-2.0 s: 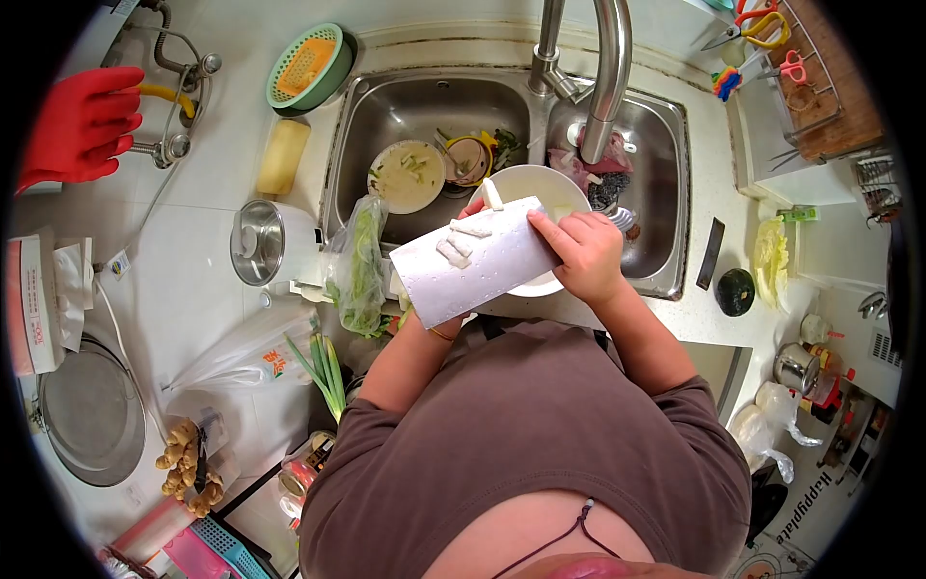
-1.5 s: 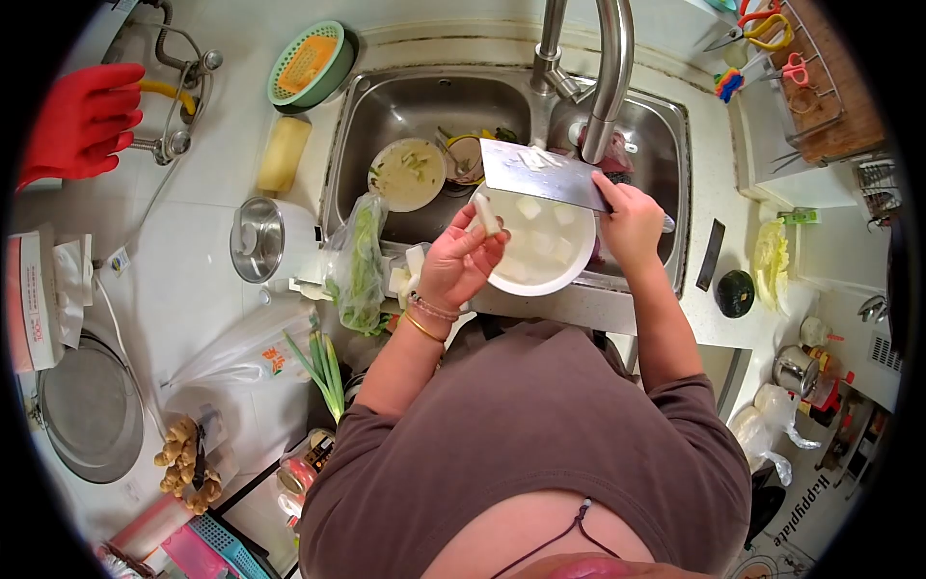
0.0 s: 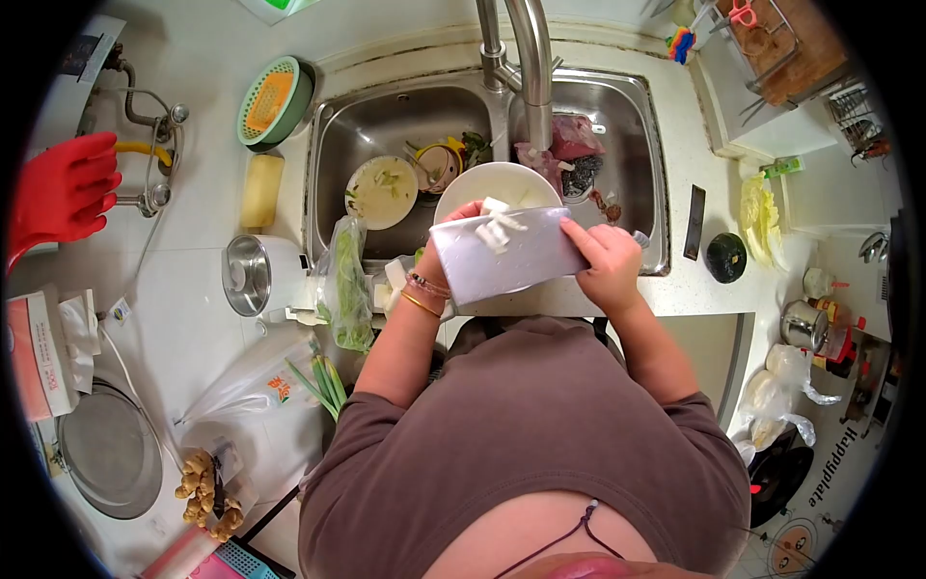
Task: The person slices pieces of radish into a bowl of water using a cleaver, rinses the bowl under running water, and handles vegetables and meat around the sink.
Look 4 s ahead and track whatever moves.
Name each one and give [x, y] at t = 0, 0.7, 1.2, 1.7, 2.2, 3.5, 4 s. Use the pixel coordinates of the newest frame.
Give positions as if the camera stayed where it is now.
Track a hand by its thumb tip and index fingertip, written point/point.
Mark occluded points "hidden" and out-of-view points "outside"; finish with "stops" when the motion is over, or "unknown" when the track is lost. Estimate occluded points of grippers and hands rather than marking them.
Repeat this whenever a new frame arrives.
steel cleaver: [514, 250] [464, 287] [455, 286] [456, 285] [479, 252] [446, 283] [453, 277]
white radish piece: [493, 208] [466, 207] [472, 208] [475, 207] [471, 207] stops
left hand: [477, 214]/[495, 201] [456, 221]/[468, 197] [456, 218]/[472, 201] [461, 218]/[470, 200] [434, 230]/[460, 207] [442, 230]/[474, 220] [438, 250]/[455, 224]
right hand: [584, 253]/[567, 221] [536, 272]/[507, 236] [528, 268]/[501, 236] [530, 266]/[502, 237] [549, 246]/[526, 213] [517, 266]/[493, 235] [525, 260]/[500, 229]

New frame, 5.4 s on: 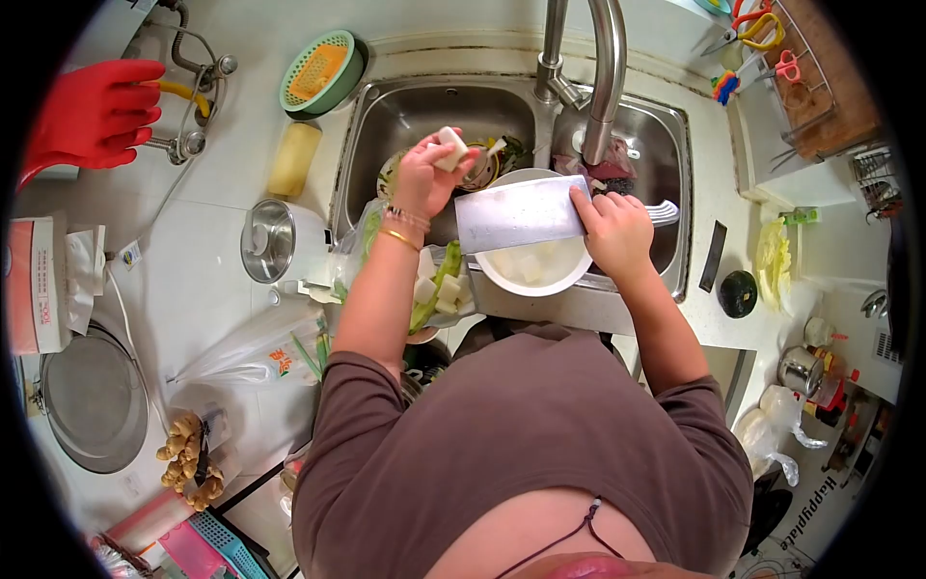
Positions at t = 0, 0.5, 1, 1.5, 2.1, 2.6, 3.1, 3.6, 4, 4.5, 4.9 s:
steel cleaver: [531, 213] [569, 214] [581, 221] [570, 227] [590, 225] [619, 242] [515, 270] [504, 261] [524, 244] [560, 216] [499, 264]
white radish piece: [450, 148] [409, 166] [424, 218] hidden hidden hidden hidden hidden hidden hidden hidden
white radish piece: hidden hidden hidden hidden hidden [550, 216] [525, 211] [512, 208] [515, 208] [492, 202] [510, 202]
left hand: [449, 146]/[458, 136] [408, 152]/[421, 153] [432, 203]/[431, 206] [456, 280]/[449, 266] [492, 248]/[482, 230] [543, 227]/[546, 205] [517, 214]/[516, 201] [497, 219]/[504, 204] [490, 219]/[503, 203] [492, 207]/[493, 188] [494, 204]/[502, 193]
right hand: [590, 215]/[579, 191] [624, 239]/[613, 211] [630, 248]/[624, 223] [621, 253]/[614, 225] [636, 257]/[632, 233] [657, 272]/[659, 257] [585, 275]/[570, 241] [575, 264]/[557, 230] [593, 246]/[579, 218] [613, 249]/[606, 217] [572, 267]/[555, 230]

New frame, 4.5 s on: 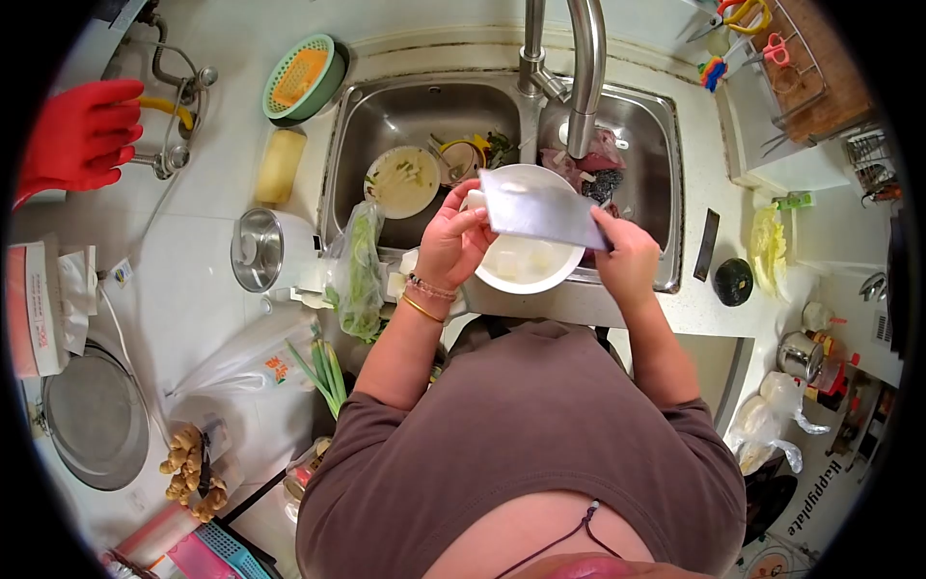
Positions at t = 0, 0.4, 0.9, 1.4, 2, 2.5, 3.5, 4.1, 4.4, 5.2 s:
steel cleaver: [547, 211] [485, 263] [474, 266] [482, 261] [564, 187] [585, 205] [497, 276] [542, 259] [573, 238] [558, 237]
white radish piece: [476, 201] [494, 200] [491, 202] [498, 200] [475, 217] [489, 215] [513, 212] [516, 210] [427, 241] hidden
left hand: [476, 206]/[477, 187] [478, 203]/[485, 192] [477, 206]/[479, 192] [471, 211]/[488, 193] [461, 216]/[473, 198] [505, 261]/[499, 250] [504, 208]/[510, 198] [512, 221]/[511, 201] [431, 241]/[430, 233] [465, 307]/[464, 292]
right hand: [603, 242]/[593, 210] [560, 264]/[541, 227] [552, 264]/[531, 226] [557, 259]/[539, 221] [620, 218]/[611, 190] [636, 243]/[631, 215] [572, 274]/[556, 236] [604, 273]/[593, 240] [619, 265]/[609, 237] [611, 265]/[598, 233]

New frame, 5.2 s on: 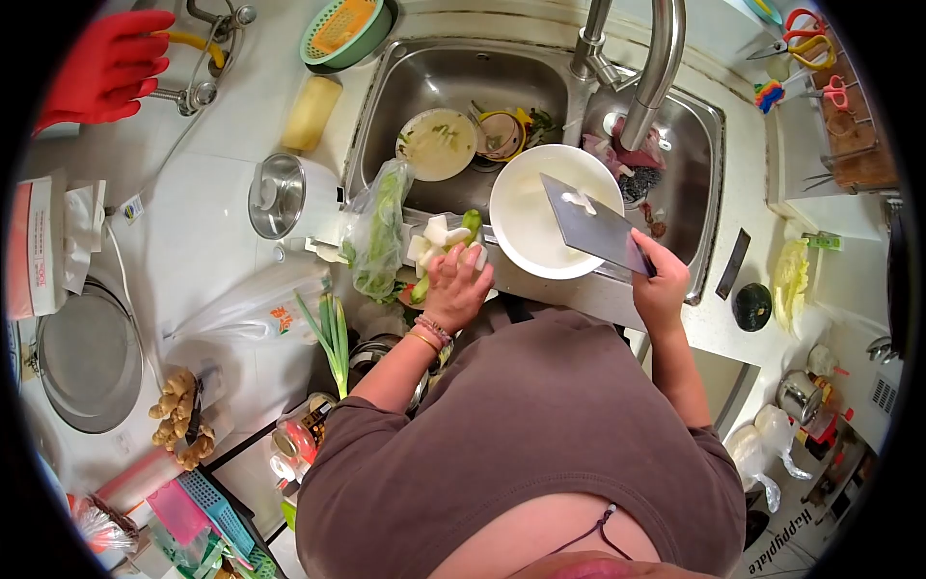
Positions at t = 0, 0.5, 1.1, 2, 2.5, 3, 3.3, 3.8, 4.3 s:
steel cleaver: [595, 227] [603, 221] [606, 220] [594, 244] [530, 253] [534, 245] [553, 231] [614, 198] [543, 256]
white radish piece: hidden hidden hidden [567, 191] [551, 184] [562, 183] [566, 180] [563, 216] [562, 189]
left hand: [486, 282]/[488, 267] [493, 276]/[489, 268] [495, 283]/[493, 271] [566, 198]/[574, 186] [535, 188]/[551, 177] [533, 198]/[558, 186] [532, 194]/[566, 183] [553, 208]/[565, 189] [549, 187]/[561, 170]
right hand: [644, 266]/[636, 231] [650, 262]/[644, 230] [652, 264]/[648, 230] [650, 273]/[647, 242] [603, 262]/[593, 224] [607, 253]/[597, 218] [624, 246]/[616, 212] [663, 237]/[662, 204] [618, 265]/[609, 223]

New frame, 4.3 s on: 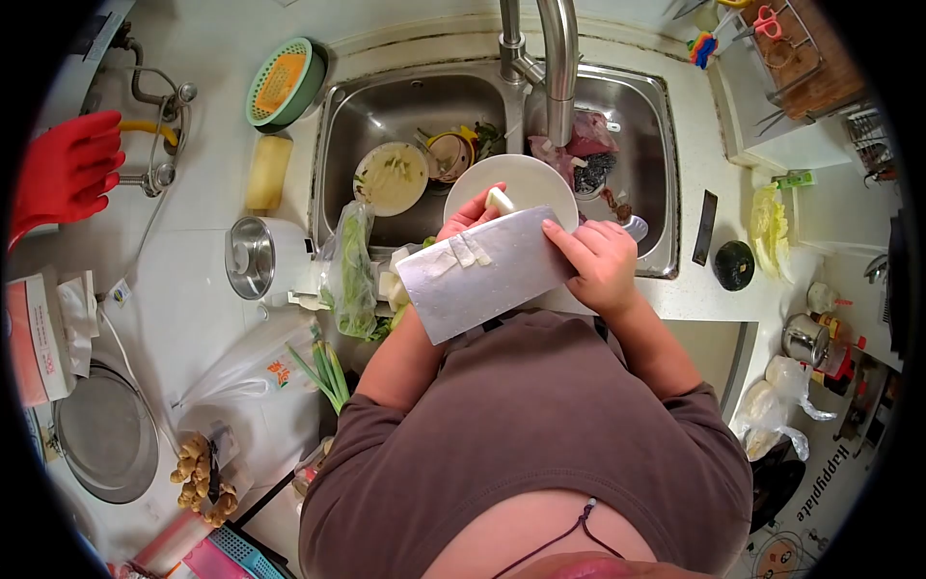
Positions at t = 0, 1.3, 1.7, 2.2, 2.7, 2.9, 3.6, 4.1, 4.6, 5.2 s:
steel cleaver: [492, 271] [499, 261] [545, 194] [532, 205] [559, 210] [557, 217] [460, 262] [487, 175] [473, 255] [454, 269]
white radish piece: [499, 201] [501, 208] [447, 234] [406, 273] hidden hidden hidden hidden hidden hidden
white radish piece: hidden hidden hidden hidden hidden [485, 208] [465, 197] [458, 214] [453, 199] [462, 202]
left hand: [486, 203]/[496, 183] [481, 214]/[489, 200] [440, 235]/[442, 218] [415, 284]/[411, 269] [503, 224]/[505, 217] [501, 213]/[505, 206] [439, 220]/[460, 201] [437, 210]/[451, 194] [429, 204]/[440, 194] [429, 223]/[447, 202]
right hand: [570, 262]/[549, 224] [576, 250]/[556, 218] [611, 217]/[597, 184] [601, 224]/[586, 194] [622, 238]/[611, 208] [619, 246]/[608, 215] [540, 256]/[513, 221] [558, 196]/[541, 168] [549, 236]/[521, 206] [532, 248]/[507, 214]

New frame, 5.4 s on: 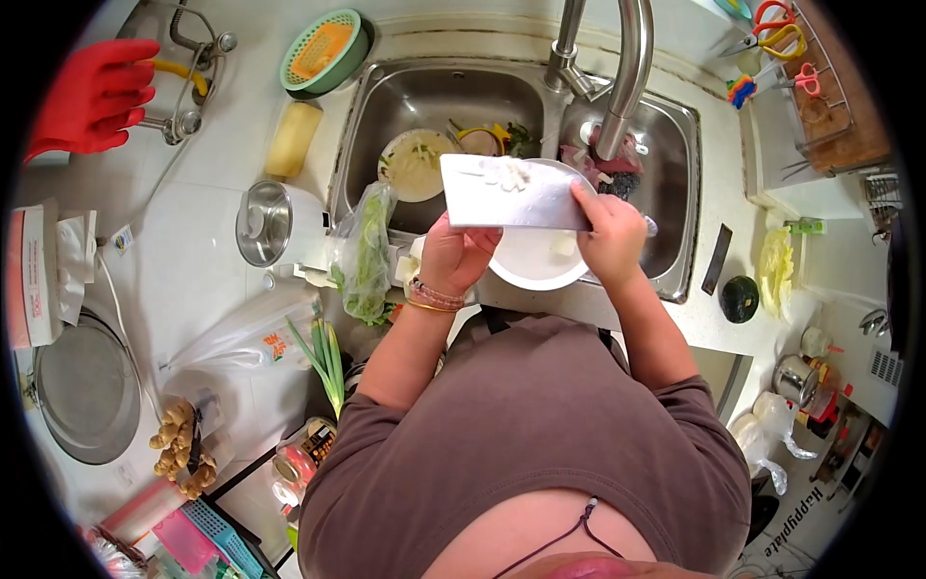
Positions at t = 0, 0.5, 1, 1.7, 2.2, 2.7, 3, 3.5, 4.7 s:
steel cleaver: [521, 194] [484, 258] [495, 241] [520, 198] [536, 197] [575, 204] [568, 203] [517, 263] [565, 233]
white radish piece: [500, 195] [495, 191] [496, 190] [398, 257] hidden hidden hidden hidden hidden
white radish piece: [564, 248] [564, 248] [564, 248] [564, 248] [564, 248] [547, 233] [534, 223] [506, 201] [403, 256]
left hand: [466, 206]/[482, 186] [478, 191]/[491, 182] [465, 203]/[485, 185] [399, 258]/[394, 253] [434, 239]/[432, 229] [553, 229]/[561, 216] [511, 204]/[519, 187] [493, 194]/[494, 185] [405, 260]/[397, 258]
right hand: [584, 224]/[570, 188] [558, 248]/[540, 213] [571, 233]/[553, 201] [587, 223]/[566, 192] [604, 225]/[590, 194] [631, 243]/[627, 209] [622, 241]/[616, 205] [593, 261]/[574, 224] [628, 255]/[613, 220]

